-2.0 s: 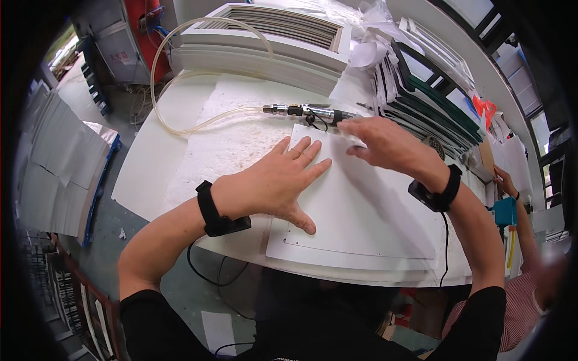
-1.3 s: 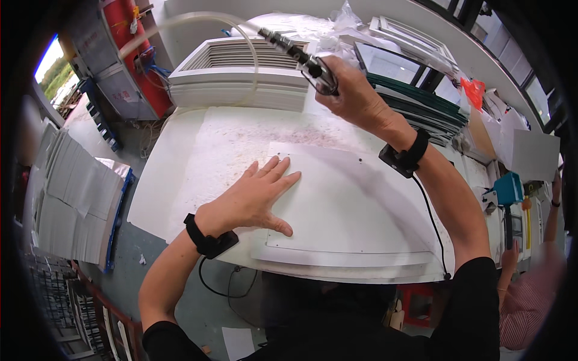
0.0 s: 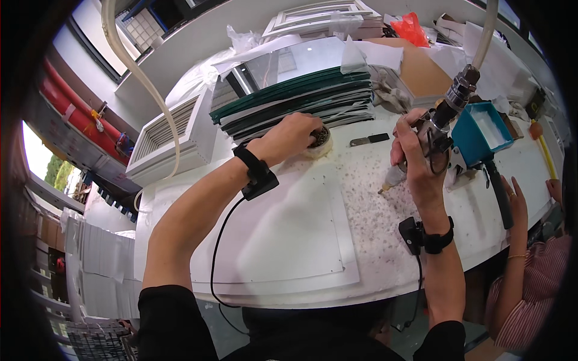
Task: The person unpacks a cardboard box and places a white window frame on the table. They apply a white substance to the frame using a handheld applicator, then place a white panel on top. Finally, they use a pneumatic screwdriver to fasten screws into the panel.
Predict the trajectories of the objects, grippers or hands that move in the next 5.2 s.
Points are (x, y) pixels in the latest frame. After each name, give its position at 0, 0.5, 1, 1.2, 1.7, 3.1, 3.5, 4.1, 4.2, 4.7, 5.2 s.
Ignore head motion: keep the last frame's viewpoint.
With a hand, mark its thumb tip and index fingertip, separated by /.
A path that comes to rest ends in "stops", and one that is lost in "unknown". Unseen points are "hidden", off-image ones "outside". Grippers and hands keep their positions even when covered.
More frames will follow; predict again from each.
pneumatic screwdriver with air hose: (423, 144) (424, 139) (425, 138) (418, 136) (413, 142) (359, 257) (343, 267) (318, 279) (318, 281) (312, 274) (323, 275)
handful of small screws: hidden hidden hidden (309, 135) (270, 209) (265, 218) stops
small metal screw: hidden hidden hidden hidden hidden (278, 252) (299, 268) (303, 267) (303, 267) (336, 262) (337, 264)
left hand: (313, 139)/(318, 130) (311, 134)/(314, 128) (315, 135)/(318, 131) (305, 136)/(307, 132) (277, 212)/(278, 208) (273, 255)/(271, 249) (289, 269)/(290, 263) (292, 269)/(294, 263) (292, 270)/(295, 264) (327, 268)/(331, 258) (325, 271)/(330, 260)
right hand: (399, 125)/(400, 126) (403, 123)/(403, 123) (403, 121)/(403, 119) (397, 121)/(397, 119) (393, 124)/(392, 123) (438, 209)/(396, 188) unknown

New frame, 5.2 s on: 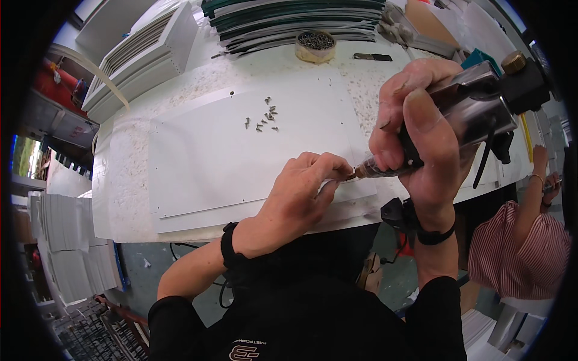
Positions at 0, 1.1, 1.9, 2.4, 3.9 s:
pneumatic screwdriver with air hose: (438, 126) (423, 139) (417, 135) (427, 131) (459, 75)
left hand: (335, 185)/(343, 170) (319, 115)/(317, 88) (311, 180)/(323, 98) (339, 177)/(327, 98) (301, 40)/(302, 37)
right hand: (396, 95)/(390, 77) (412, 117)/(411, 98) (394, 118)/(385, 110) (390, 106)/(388, 99) (453, 40)/(436, 34)

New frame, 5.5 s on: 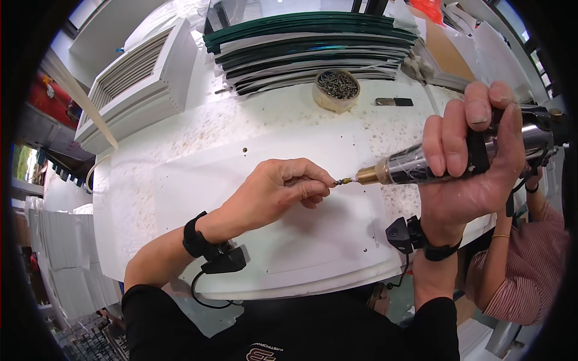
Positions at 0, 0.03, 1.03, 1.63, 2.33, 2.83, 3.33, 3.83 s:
pneumatic screwdriver with air hose: (461, 152) (459, 150) (445, 113) (409, 74) (396, 74) (393, 75) (420, 94) (423, 101)
small metal screw: (335, 183) (335, 183) (337, 159) (346, 134) (347, 127) (350, 131) (346, 148) hidden
left hand: (326, 185)/(325, 187) (325, 185)/(326, 186) (328, 164)/(334, 148) (330, 141)/(338, 129) (321, 163)/(332, 141) (315, 176)/(334, 148) (274, 169)/(282, 153) (260, 196)/(267, 187)
right hand: (517, 116)/(492, 93) (515, 114)/(490, 91) (492, 72)/(456, 50) (383, 26)/(380, 53) (357, 34)/(363, 44) (350, 51)/(355, 64) (416, 43)/(386, 52) (445, 49)/(408, 51)

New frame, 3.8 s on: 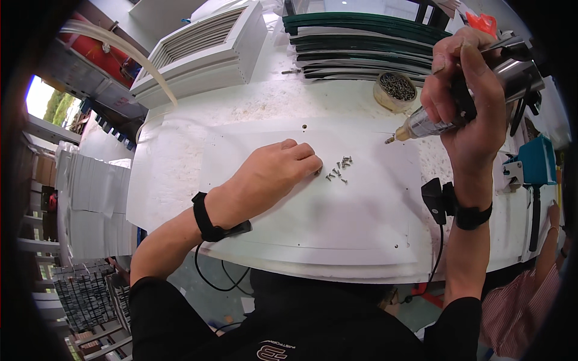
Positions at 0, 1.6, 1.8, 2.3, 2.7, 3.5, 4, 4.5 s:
pneumatic screwdriver with air hose: (461, 97) (162, 237) (162, 236) (163, 238) (163, 237) (156, 239) (139, 235) (140, 236)
small metal screw: (318, 172) (221, 251) (220, 251) (222, 251) (222, 249) (221, 243) (218, 230) (220, 229)
left hand: (307, 171)/(315, 164) (220, 255)/(216, 244) (219, 255)/(215, 244) (219, 254)/(217, 242) (222, 254)/(217, 242) (223, 249)/(211, 237) (216, 231)/(211, 221) (217, 232)/(211, 222)
right hand: (478, 55)/(451, 55) (97, 196)/(111, 202) (102, 195)/(113, 201) (104, 200)/(115, 208) (104, 200)/(115, 208) (102, 209)/(112, 215) (118, 210)/(120, 214) (119, 216)/(123, 217)

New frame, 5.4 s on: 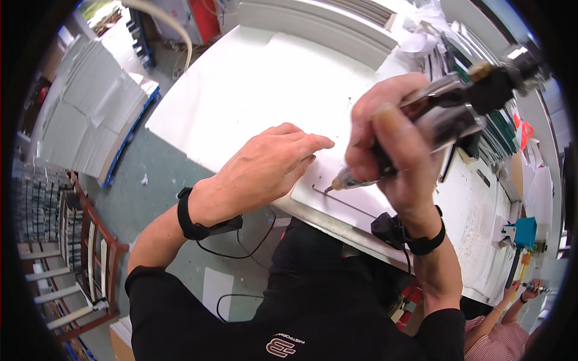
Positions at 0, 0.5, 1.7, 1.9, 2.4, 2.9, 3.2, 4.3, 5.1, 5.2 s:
pneumatic screwdriver with air hose: (415, 131) (334, 130) (381, 108) (382, 112) (385, 121) (381, 134) (343, 119) (514, 185) (515, 178) (513, 176)
left hand: (309, 163)/(321, 150) (341, 128)/(355, 104) (317, 165)/(338, 144) (323, 161)/(343, 141) (314, 168)/(328, 150) (316, 180)/(329, 161) (312, 171)/(328, 153) (411, 176)/(415, 171) (405, 190)/(398, 178) (403, 189)/(396, 178)
right hand: (374, 114)/(366, 115) (308, 163)/(331, 117) (317, 144)/(324, 113) (317, 143)/(319, 121) (317, 157)/(322, 125) (310, 177)/(311, 153) (296, 175)/(299, 134) (535, 166)/(524, 158) (548, 163)/(539, 149) (547, 162)/(537, 148)

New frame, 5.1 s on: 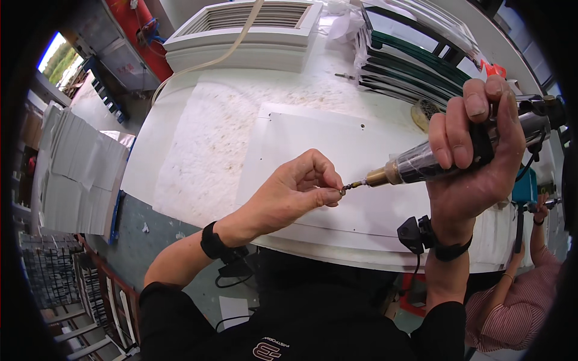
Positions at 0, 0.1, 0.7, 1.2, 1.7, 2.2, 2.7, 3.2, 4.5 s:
pneumatic screwdriver with air hose: (461, 146) (455, 146) (448, 147) (429, 130) (291, 39) (294, 44) (291, 49) (289, 50) (484, 142)
small metal screw: (343, 190) (343, 190) (338, 187) (332, 181) (291, 111) (290, 117) (277, 115) (278, 113) (285, 114)
left hand: (337, 194)/(328, 183) (336, 194)/(327, 183) (331, 188)/(322, 178) (320, 184)/(313, 171) (269, 122)/(277, 105) (273, 123)/(277, 109) (273, 137)/(275, 113) (275, 144)/(279, 124) (363, 177)/(375, 174)
right hand: (512, 107)/(489, 91) (509, 104)/(484, 90) (509, 100)/(482, 85) (492, 71)/(454, 58) (252, 3)/(260, 17) (266, 16)/(270, 24) (263, 23)/(269, 34) (261, 25)/(265, 35) (508, 114)/(487, 107)

